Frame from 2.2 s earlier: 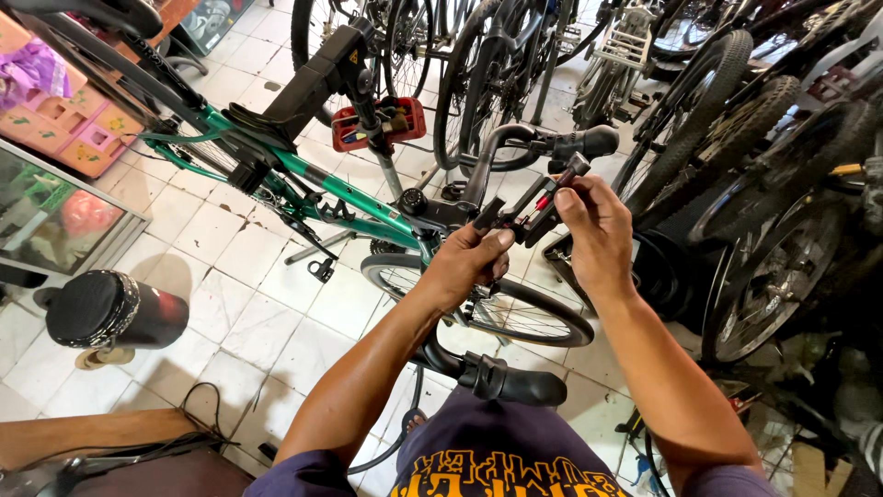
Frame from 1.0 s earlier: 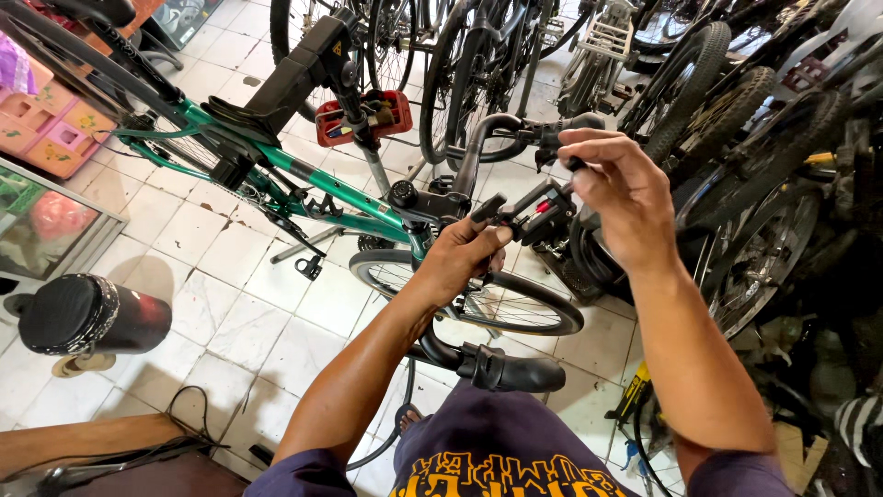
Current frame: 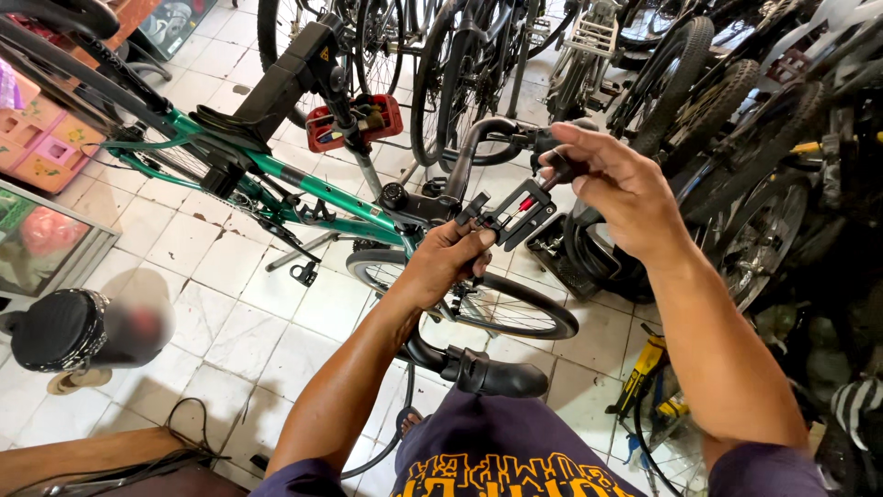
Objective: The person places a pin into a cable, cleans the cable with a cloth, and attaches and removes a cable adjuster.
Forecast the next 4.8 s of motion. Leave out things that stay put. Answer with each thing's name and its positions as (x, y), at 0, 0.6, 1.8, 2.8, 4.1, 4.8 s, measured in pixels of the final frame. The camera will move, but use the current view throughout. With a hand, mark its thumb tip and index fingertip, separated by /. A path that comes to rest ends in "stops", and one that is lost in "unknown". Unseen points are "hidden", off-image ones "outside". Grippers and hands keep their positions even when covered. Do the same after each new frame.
right hand: (575, 187)/(555, 131) (573, 176)/(566, 167) (591, 162)/(581, 155) (569, 174)/(568, 156) (576, 170)/(566, 157) (577, 179)/(568, 157)

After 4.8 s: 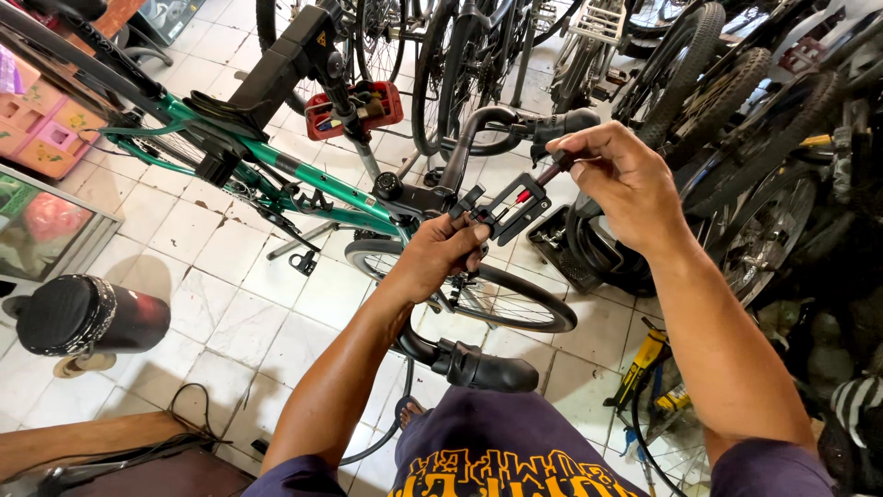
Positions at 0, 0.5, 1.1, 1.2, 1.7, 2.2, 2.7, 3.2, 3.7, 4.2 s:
black cable pin press tool with red plunger: (517, 206) (514, 204) (506, 243) (508, 254) (510, 239) (521, 219) (515, 218) (519, 206) (520, 198) (514, 194)
left hand: (487, 228)/(483, 240) (485, 227)/(483, 237) (475, 251)/(475, 255) (477, 260)/(482, 262) (465, 253)/(470, 257) (489, 238)/(484, 252) (486, 236)/(476, 252) (486, 230)/(478, 243) (495, 228)/(486, 234) (490, 223)/(483, 229)
right hand: (576, 171)/(566, 149) (568, 164)/(567, 153) (560, 236)/(563, 209) (553, 259)/(556, 228) (570, 222)/(571, 197) (585, 184)/(576, 169) (585, 183)/(582, 170) (588, 172)/(583, 156) (576, 154)/(568, 142) (534, 202)/(527, 190)

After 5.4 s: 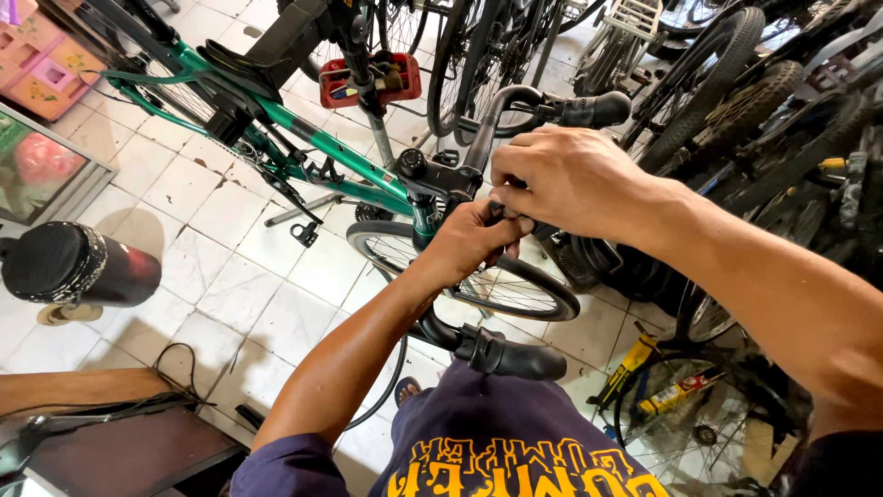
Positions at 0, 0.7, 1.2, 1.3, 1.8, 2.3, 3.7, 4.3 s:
black cable pin press tool with red plunger: (513, 210) (567, 230) (563, 238) (564, 238) (569, 236) (534, 223) (533, 173) (533, 154)
left hand: (524, 226)/(511, 231) (533, 241)/(528, 247) (534, 243)/(528, 245) (533, 241)/(528, 244) (534, 247)/(531, 248) (529, 224)/(525, 237) (483, 186)/(478, 207) (496, 207)/(493, 169)
right hand: (502, 193)/(509, 183) (518, 216)/(515, 207) (506, 207)/(512, 205) (504, 212)/(523, 211) (508, 217)/(517, 201) (499, 198)/(499, 169) (504, 202)/(504, 193) (512, 185)/(503, 182)

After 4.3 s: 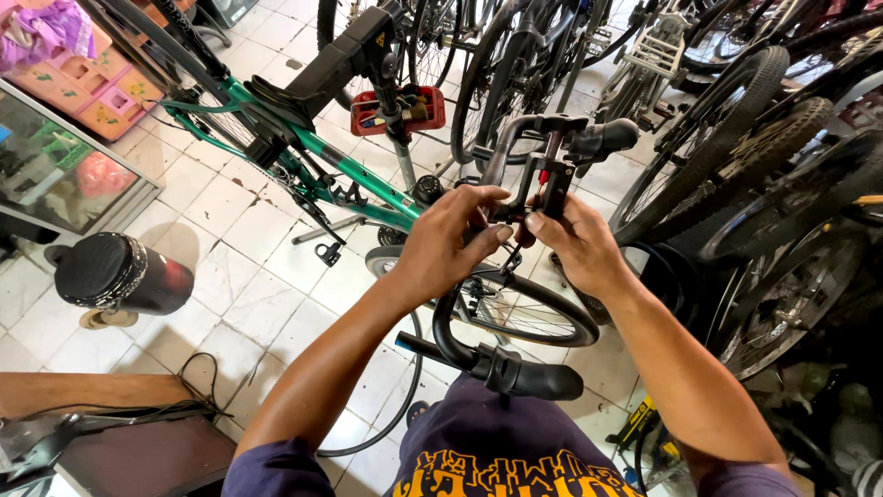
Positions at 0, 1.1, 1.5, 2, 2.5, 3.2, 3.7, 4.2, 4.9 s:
black cable pin press tool with red plunger: (544, 185) (541, 194) (543, 186) (541, 205) (541, 203) (539, 184) (555, 192) (552, 201) (558, 212)
left hand: (506, 234)/(504, 198) (501, 247)/(496, 219) (513, 246)/(496, 204) (495, 219)/(494, 239) (504, 245)/(496, 225) (534, 208)/(524, 202) (543, 218)/(537, 208) (539, 228)/(535, 217) (542, 234)/(535, 228)
right hand: (523, 214)/(516, 210) (525, 224)/(522, 214) (527, 220)/(519, 215) (525, 233)/(525, 222) (511, 230)/(509, 219) (615, 159)/(611, 151) (594, 119)/(565, 118) (621, 161)/(569, 135) (631, 172)/(572, 144)

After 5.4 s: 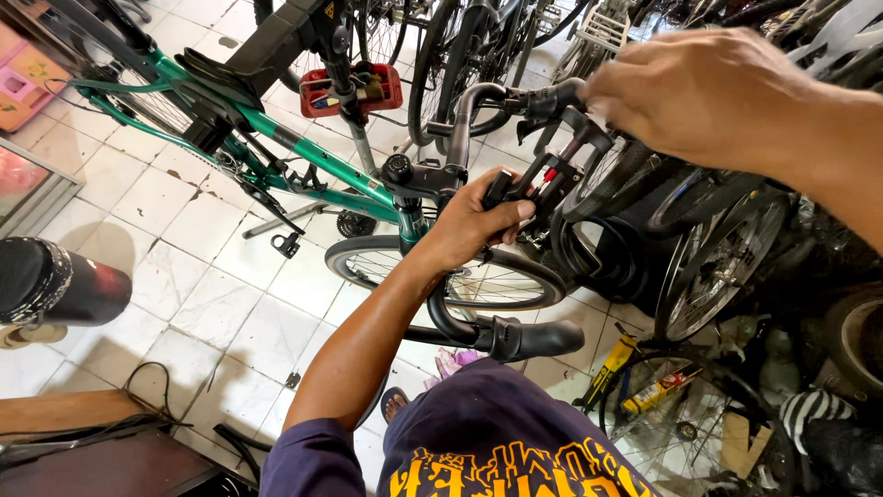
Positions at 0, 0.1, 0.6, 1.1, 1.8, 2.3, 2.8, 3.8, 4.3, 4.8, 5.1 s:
right hand: (602, 113)/(590, 90) (626, 138)/(562, 96) (584, 137)/(643, 183) (602, 169)/(597, 135) (614, 151)/(561, 111) (553, 119)/(630, 145) (603, 128)/(555, 99) (605, 146)/(557, 107) (571, 133)/(599, 129) (606, 134)/(553, 101) (588, 153)/(575, 124)

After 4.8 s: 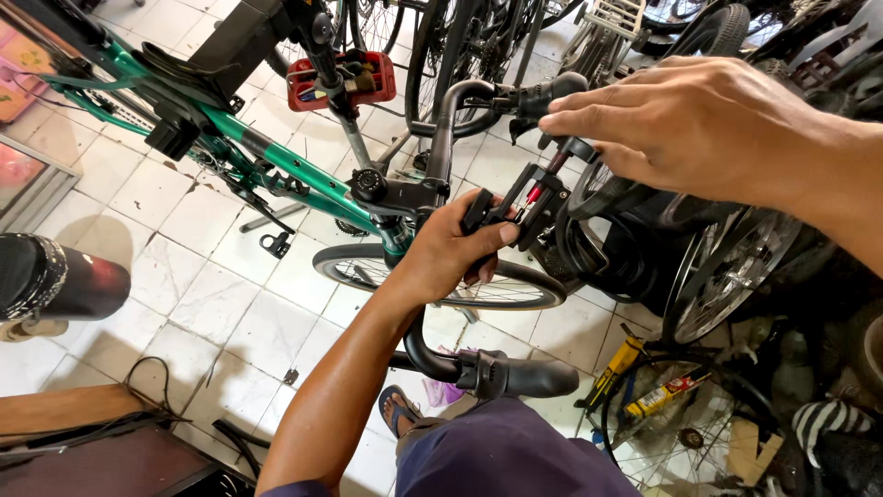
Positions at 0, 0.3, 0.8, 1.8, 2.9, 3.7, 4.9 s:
black cable pin press tool with red plunger: (533, 202) (536, 210) (530, 209) (532, 212) (535, 220) stops
left hand: (516, 227)/(503, 227) (520, 234)/(508, 230) (514, 235)/(500, 232) (515, 238)/(507, 228) (516, 244)/(507, 233) stops
right hand: (606, 159)/(543, 121) (585, 181)/(571, 143) (587, 133)/(551, 102) (609, 177)/(548, 136) (603, 189)/(561, 152) (611, 196)/(554, 156) (565, 189)/(608, 187)

